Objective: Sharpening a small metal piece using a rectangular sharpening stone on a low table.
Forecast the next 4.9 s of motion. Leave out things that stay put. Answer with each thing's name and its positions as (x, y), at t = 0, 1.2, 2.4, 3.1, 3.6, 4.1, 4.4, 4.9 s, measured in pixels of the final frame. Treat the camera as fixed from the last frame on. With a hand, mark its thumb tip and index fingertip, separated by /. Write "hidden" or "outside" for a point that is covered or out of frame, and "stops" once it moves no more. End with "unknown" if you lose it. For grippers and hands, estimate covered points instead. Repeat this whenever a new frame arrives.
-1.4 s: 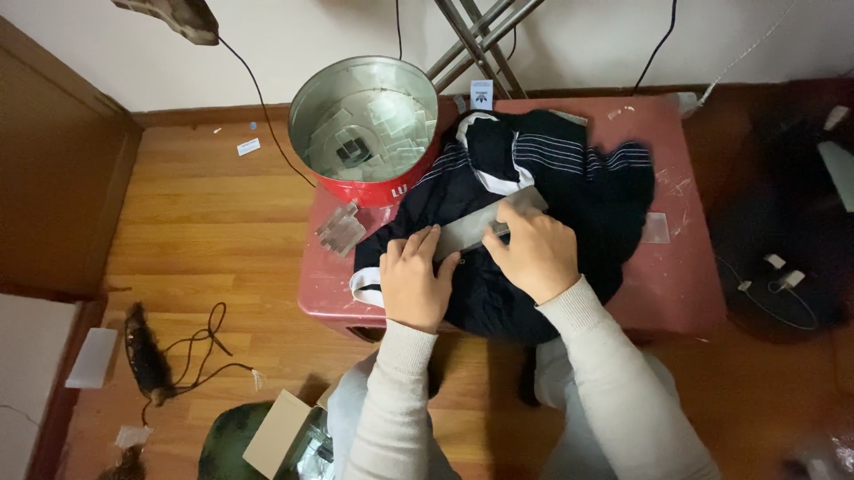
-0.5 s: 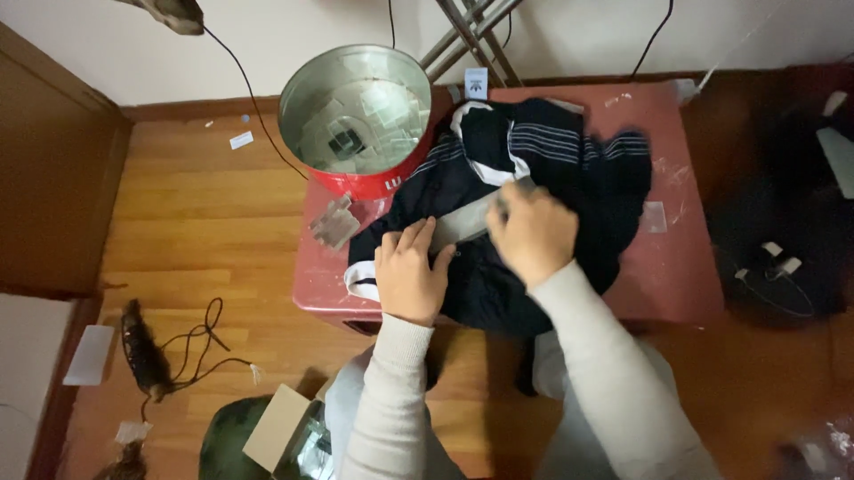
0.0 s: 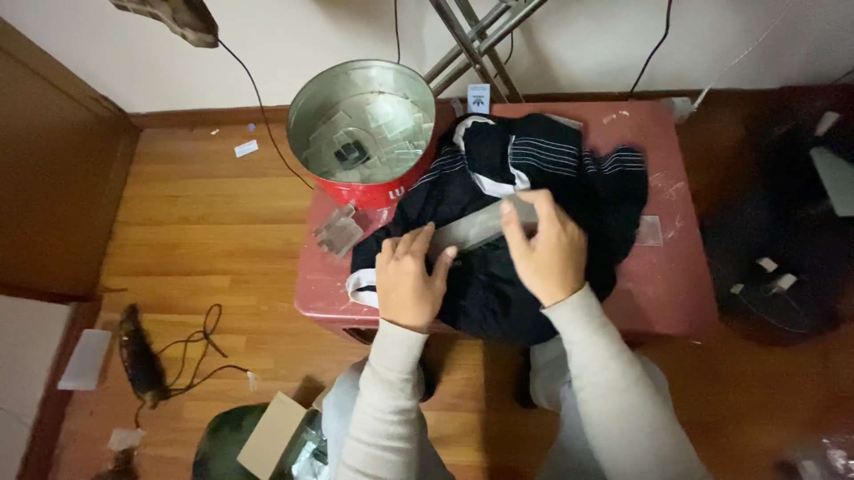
small clear square plate: (524, 213) (468, 244) (453, 238) (447, 236) (452, 233) (458, 238) (458, 241) (464, 249)
left hand: (455, 252)/(434, 227) (461, 252)/(457, 238) (446, 255)/(435, 232) (430, 240)/(430, 232) (433, 239)/(435, 230) (440, 239)/(444, 230) (441, 240)/(449, 232) (446, 247)/(460, 245)
right hand: (502, 210)/(519, 198) (480, 236)/(467, 254) (473, 241)/(462, 262) (451, 256)/(459, 256) (455, 255)/(468, 255) (448, 268)/(463, 251) (483, 240)/(472, 224) (440, 269)/(465, 219)

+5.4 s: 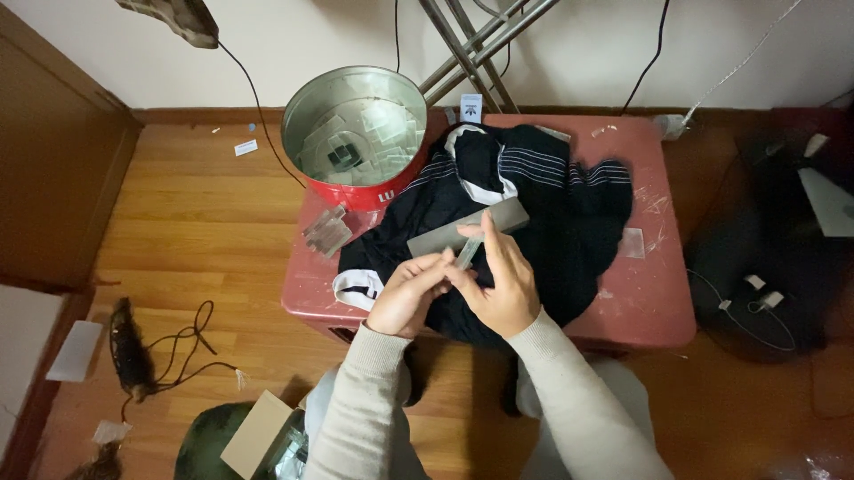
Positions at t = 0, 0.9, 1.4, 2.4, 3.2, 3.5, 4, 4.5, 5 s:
small clear square plate: (468, 251) (461, 246) (439, 244) (447, 246) (432, 237) (444, 240) (460, 242) (491, 236) (497, 229)
left hand: (451, 256)/(461, 275) (444, 256)/(444, 239) (420, 243)/(427, 227) (429, 244)/(439, 228) (411, 237)/(419, 222) (426, 243)/(432, 225) (447, 248)/(446, 230) (436, 257)/(423, 227) (453, 274)/(424, 241)
right hand: (442, 262)/(484, 211) (445, 257)/(467, 226) (434, 271)/(453, 230) (442, 263)/(445, 220) (447, 254)/(451, 238) (437, 266)/(455, 217) (445, 255)/(465, 216) (471, 244)/(498, 216) (482, 234)/(504, 225)

